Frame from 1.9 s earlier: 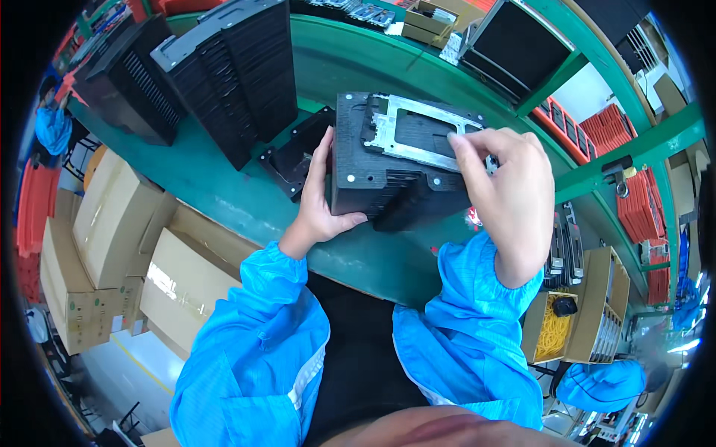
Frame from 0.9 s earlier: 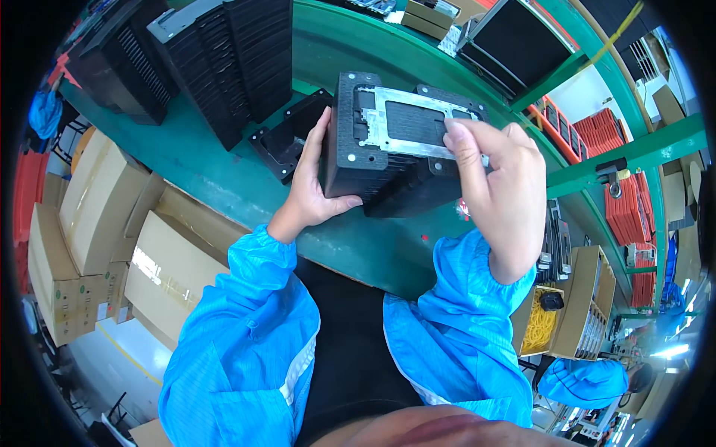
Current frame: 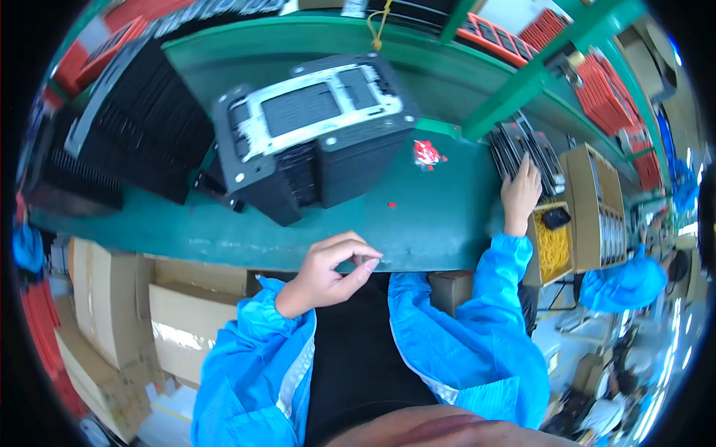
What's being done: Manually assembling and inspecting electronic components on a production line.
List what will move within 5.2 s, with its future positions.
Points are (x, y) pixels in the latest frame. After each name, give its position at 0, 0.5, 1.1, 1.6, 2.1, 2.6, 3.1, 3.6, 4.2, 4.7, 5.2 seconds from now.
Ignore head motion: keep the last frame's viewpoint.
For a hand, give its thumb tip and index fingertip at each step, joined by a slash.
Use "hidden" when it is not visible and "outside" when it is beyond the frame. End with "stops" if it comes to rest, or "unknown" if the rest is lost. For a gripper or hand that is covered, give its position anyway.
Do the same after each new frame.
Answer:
black phone screen with flex cable: (515, 151) (423, 205) (385, 253) (365, 234) (199, 184) (300, 91) (315, 99) (309, 100) (304, 114) (306, 117) (302, 113)
black fixture tray: (313, 116) (313, 116) (313, 116) (313, 116) (313, 116) (313, 116) (313, 116) (313, 116) (301, 126) (309, 125) (308, 119)
thin metal pick on yellow cord: (377, 47) (377, 47) (377, 47) (377, 47) (377, 47) (377, 47) (377, 47) (377, 47) (377, 47) (498, 81) (323, 169)
left hand: (370, 261)/(376, 258) (386, 260)/(392, 225) (379, 274)/(378, 220) (345, 262)/(374, 227) (182, 352)/(258, 125) (296, 122)/(272, 36) (320, 127)/(300, 21) (308, 140)/(276, 36) (227, 161)/(245, 103) (229, 165)/(242, 101) (252, 184)/(258, 116)
right hand: (513, 168)/(523, 153) (428, 247)/(433, 235) (407, 242)/(398, 242) (429, 126)/(436, 125) (373, 255)/(338, 245) (435, 68)/(417, 66) (380, 87)/(371, 45) (371, 92)/(362, 44) (383, 65)/(374, 40) (537, 90)/(497, 82) (318, 245)/(334, 225)

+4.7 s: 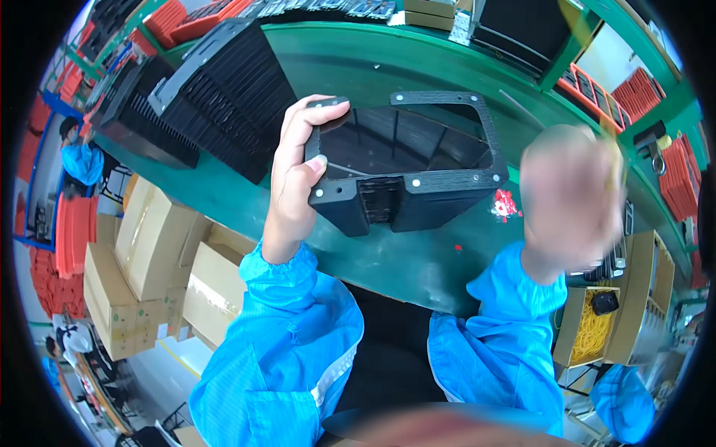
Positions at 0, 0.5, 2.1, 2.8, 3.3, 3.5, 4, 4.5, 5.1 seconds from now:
thin metal pick on yellow cord: (593, 162) (401, 199) (471, 81) stops
stack of phone screens: (614, 238) (614, 238) (614, 238) (614, 238) (618, 232) (630, 233) (631, 240) (574, 231) (551, 222)
left hand: (316, 169)/(343, 108) (334, 194)/(355, 128) (299, 194)/(283, 167) (301, 196)/(274, 163) (305, 197)/(285, 162) stops
right hand: (627, 181)/(592, 164) (380, 272)/(401, 257) (611, 204)/(621, 189) (602, 263)/(620, 224) (605, 263)/(630, 227) (612, 264)/(640, 237) (615, 259)/(639, 241) (546, 266)/(585, 236) (537, 250)/(564, 230)

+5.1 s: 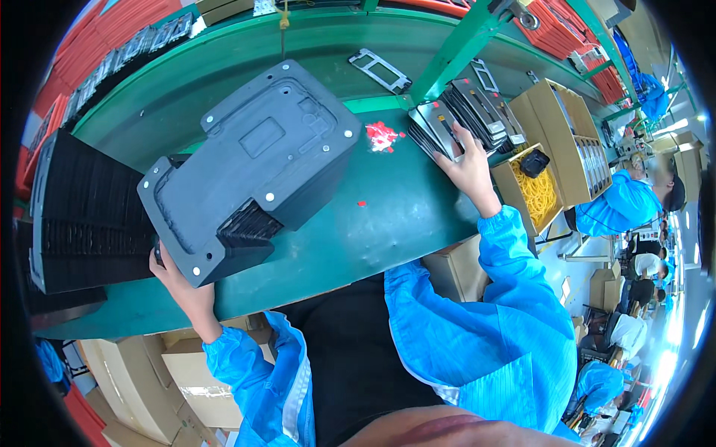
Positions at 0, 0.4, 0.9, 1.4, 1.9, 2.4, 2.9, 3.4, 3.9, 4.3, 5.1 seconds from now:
stack of phone screens: (439, 129) (439, 148) stops
silver metal phone frame: (380, 70) (369, 70) (362, 61) (314, 79) (259, 135) (247, 139) (251, 148) stops
black phone screen with flex cable: hidden hidden hidden hidden hidden hidden (445, 132) (371, 240) (380, 242) (366, 258) (65, 331)
left hand: (204, 256)/(162, 235) (206, 254)/(162, 234) (215, 252)/(164, 230) (242, 261)/(113, 202) (259, 266)/(155, 197) (299, 293)/(207, 235) (347, 289)/(349, 282) (398, 292)/(352, 216) (368, 277)/(387, 236) (368, 291)/(372, 234) outside/(150, 196)
right hand: (439, 157)/(455, 125) (390, 95)/(385, 84) (367, 51)/(372, 49) (319, 36)/(330, 28) (258, 134)/(267, 111) (321, 107)/(294, 94) (459, 162)/(461, 146) (412, 273)/(398, 255) (394, 217)/(383, 215) (397, 146)/(400, 150) (362, 287)/(308, 282)

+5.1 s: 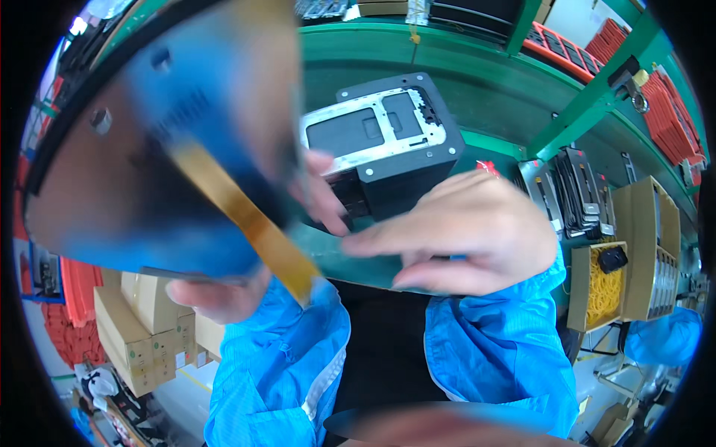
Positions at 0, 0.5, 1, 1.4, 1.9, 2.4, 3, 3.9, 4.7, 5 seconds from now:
thin metal pick on yellow cord: (414, 47) (414, 47) (414, 47) (414, 47) (414, 47) (414, 47) (428, 58) (301, 165) (506, 69) (461, 58)
black phone screen with flex cable: (168, 151) (373, 100) (376, 119) (366, 125) (366, 132) (363, 136) (368, 135) (336, 114) hidden hidden
black fixture tray: (371, 134) (371, 134) (371, 134) (371, 134) (371, 134) (366, 146) (373, 143) (350, 128) hidden hidden
silver metal phone frame: hidden hidden (545, 114) (545, 114) (545, 114) (545, 114) (545, 114) (545, 114) (545, 114) (506, 111)
left hand: (175, 275)/(287, 116) (368, 140)/(337, 54) (372, 155)/(347, 51) (361, 163)/(333, 56) (326, 156)/(305, 63) (291, 162)/(302, 109) (291, 177)/(301, 113) (290, 161)/(295, 107) (290, 197)/(267, 163) (278, 190)/(244, 119)
right hand: (411, 274)/(372, 243) (480, 90)/(467, 79) (437, 113)/(432, 87) (431, 118)/(436, 83) (439, 117)/(432, 84) (438, 124)/(429, 94) (436, 61)/(426, 47) (425, 250)/(415, 224) (540, 66)/(500, 68) (498, 76)/(507, 76)

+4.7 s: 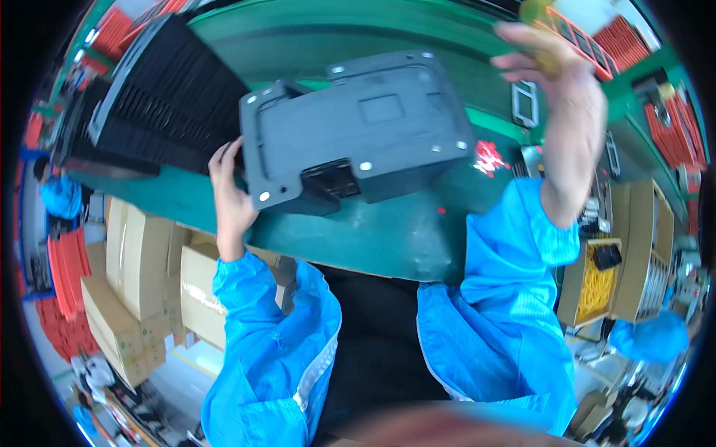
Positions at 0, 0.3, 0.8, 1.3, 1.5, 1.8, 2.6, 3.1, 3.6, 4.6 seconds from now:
thin metal pick on yellow cord: (539, 54) (483, 31) (385, 12) stops
silver metal phone frame: (525, 104) (489, 92) (462, 85) (495, 41) (454, 96) (364, 109) (353, 117) stops
black phone screen with flex cable: hidden hidden hidden hidden hidden hidden (536, 191) (536, 205) (411, 272) (350, 242)
left hand: (266, 180)/(239, 144) (245, 188)/(207, 101) (310, 207)/(224, 89) (314, 203)/(231, 85) (323, 200)/(233, 81) (332, 194)/(240, 79) (306, 211)/(271, 160) (415, 296)/(427, 263) (405, 290)/(415, 240) (265, 306)/(349, 195)
right hand: (572, 55)/(517, 47) (498, 52)/(508, 53) (475, 72)/(482, 72) (517, 55)/(521, 62) (475, 70)/(484, 70) (397, 99)/(416, 97) (536, 146)/(537, 128) (521, 230)/(531, 212) (437, 266)/(436, 249) (409, 320)/(366, 293)

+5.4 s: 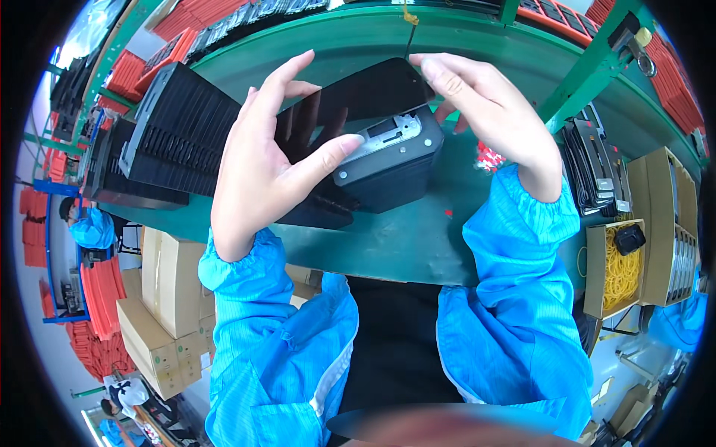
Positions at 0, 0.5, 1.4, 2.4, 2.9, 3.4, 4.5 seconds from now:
thin metal pick on yellow cord: (411, 34) (411, 34) (412, 37) (412, 160) (443, 115) (556, 63) hidden
black phone screen with flex cable: (352, 106) (349, 125) (341, 133) (310, 92) hidden hidden hidden
black fixture tray: (378, 143) (378, 143) (352, 140) (320, 99) (275, 160) stops
left hand: (345, 145)/(307, 56) (338, 166)/(293, 66) (267, 181)/(273, 122) (256, 140)/(254, 107) (286, 191)/(253, 165) (253, 223)/(229, 210) (246, 311)/(255, 310)
right hand: (423, 74)/(412, 61) (407, 107)/(412, 73) (394, 30)/(396, 11) (416, 250)/(407, 201) (444, 135)/(445, 114) (556, 23)/(545, 13) (532, 38)/(524, 23)

